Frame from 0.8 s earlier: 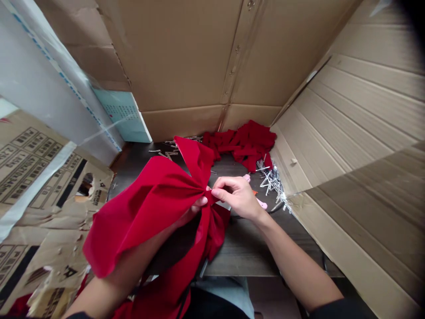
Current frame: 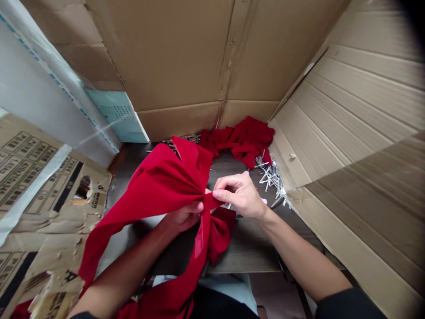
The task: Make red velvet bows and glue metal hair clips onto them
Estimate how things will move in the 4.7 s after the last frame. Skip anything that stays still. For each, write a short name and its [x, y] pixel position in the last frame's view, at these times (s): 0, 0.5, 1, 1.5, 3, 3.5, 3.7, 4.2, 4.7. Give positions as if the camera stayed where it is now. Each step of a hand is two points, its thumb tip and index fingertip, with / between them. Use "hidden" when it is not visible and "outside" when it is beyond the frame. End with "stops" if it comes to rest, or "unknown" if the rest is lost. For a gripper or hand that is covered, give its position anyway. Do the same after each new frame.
large red velvet bow: [202, 196] [202, 195] [204, 187] [202, 187] [206, 184] [206, 184] [203, 184] [205, 185] [206, 193]
left hand: [205, 205]/[210, 201] [206, 204]/[211, 202] [205, 193]/[207, 183] [201, 193]/[202, 181] [205, 187]/[202, 189] [206, 186]/[207, 185] [204, 189]/[207, 186] [204, 194]/[213, 190] [205, 191]/[207, 192]
right hand: [211, 193]/[217, 200] [212, 191]/[218, 196] [214, 185]/[219, 187] [203, 186]/[210, 189] [209, 182]/[211, 183] [216, 189]/[218, 193] [222, 191]/[220, 195] [216, 189]/[218, 188] [214, 197]/[213, 192]

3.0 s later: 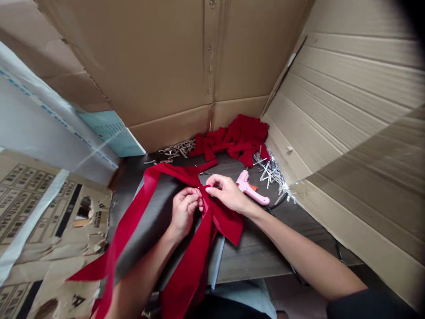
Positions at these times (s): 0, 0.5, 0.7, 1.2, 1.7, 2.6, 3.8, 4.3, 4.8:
large red velvet bow: [202, 191] [201, 192] [197, 193] [200, 193] [203, 201] [201, 202] [196, 199] [180, 206] [196, 202]
narrow red velvet strip: hidden hidden hidden hidden hidden hidden [222, 176] [208, 185] [207, 195]
left hand: [201, 195]/[199, 197] [201, 194]/[203, 192] [199, 198]/[203, 194] [198, 203]/[208, 197] [201, 200]/[203, 200] [204, 206]/[203, 196] [198, 200]/[194, 189] [182, 206]/[179, 195] [183, 199]/[181, 190]
right hand: [206, 189]/[208, 190] [211, 196]/[214, 200] [216, 199]/[215, 203] [210, 197]/[212, 195] [211, 204]/[210, 199] [210, 200]/[207, 197] [219, 180]/[221, 173] [206, 186]/[207, 183] [198, 202]/[198, 203]

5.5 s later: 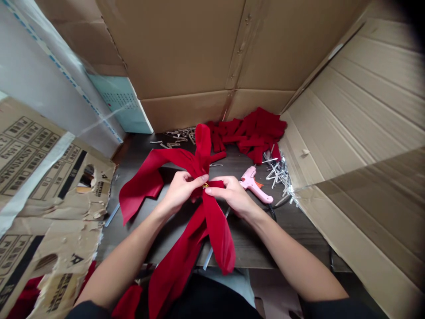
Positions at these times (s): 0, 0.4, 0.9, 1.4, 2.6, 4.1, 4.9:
narrow red velvet strip: [215, 184] [213, 184] [211, 183] [209, 183] [208, 182] [207, 184] [205, 189]
left hand: [210, 177]/[205, 186] [209, 177]/[204, 184] [211, 180]/[208, 182] [212, 181]/[207, 185] [211, 181]/[210, 185] [209, 183]/[208, 186] [202, 182]/[199, 177]
right hand: [205, 191]/[203, 190] [204, 189]/[207, 190] [209, 185]/[212, 187] [210, 184]/[213, 186] [207, 189]/[212, 187] [207, 192]/[209, 187] [210, 189]/[211, 181]

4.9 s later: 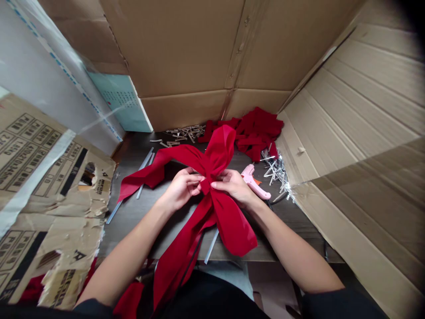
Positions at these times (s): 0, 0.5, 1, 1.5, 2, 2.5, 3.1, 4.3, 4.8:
narrow red velvet strip: [206, 185] [213, 188] [213, 182] [211, 179] [210, 178] [212, 177] stops
left hand: [203, 179]/[200, 173] [214, 186]/[209, 185] [212, 177]/[208, 180] [212, 174]/[207, 181] [209, 173]/[205, 182] [214, 177]/[210, 180] [215, 184]/[206, 188] [214, 182]/[210, 172] [217, 183]/[211, 168]
right hand: [211, 186]/[211, 178] [212, 188]/[208, 182] [209, 182]/[214, 178] [207, 185]/[216, 175] [211, 178]/[211, 181] [213, 173]/[218, 178] [214, 175]/[217, 178] stops

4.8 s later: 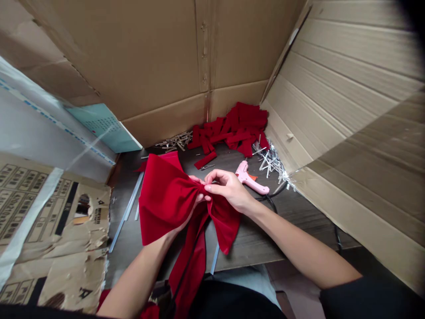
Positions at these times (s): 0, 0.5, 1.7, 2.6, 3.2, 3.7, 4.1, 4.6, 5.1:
large red velvet bow: [199, 189] [200, 187] [200, 189] [199, 192] [205, 195] [208, 192] [209, 194] [204, 190] [204, 187]
narrow red velvet strip: [203, 188] [202, 187] [204, 186] [202, 194] [205, 200] [205, 196] [210, 197] [205, 193] [205, 186]
left hand: [206, 193]/[198, 179] [195, 192]/[195, 174] [206, 190]/[200, 191] [204, 190]/[201, 195] [209, 196]/[202, 201] [204, 197]/[204, 186] [209, 197]/[205, 190] [203, 187]/[202, 186] [205, 188]/[207, 185]
right hand: [204, 187]/[209, 185] [212, 183]/[202, 186] [207, 186]/[210, 186] [205, 194]/[207, 193] [207, 201]/[209, 200] [210, 196]/[207, 187] [206, 199]/[206, 190] [205, 191]/[207, 194] [206, 185]/[209, 185]

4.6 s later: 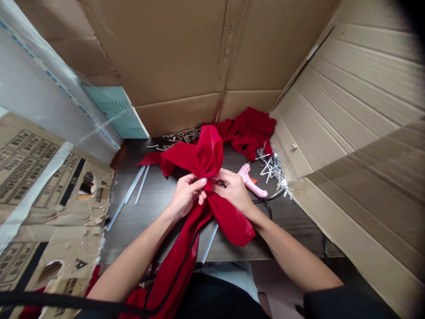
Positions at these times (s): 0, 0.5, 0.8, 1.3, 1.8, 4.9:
left hand: [208, 179]/[206, 178] [210, 180]/[211, 178] [208, 190]/[210, 184] [208, 188]/[212, 182] [207, 189]/[207, 185] [202, 176]/[209, 173]

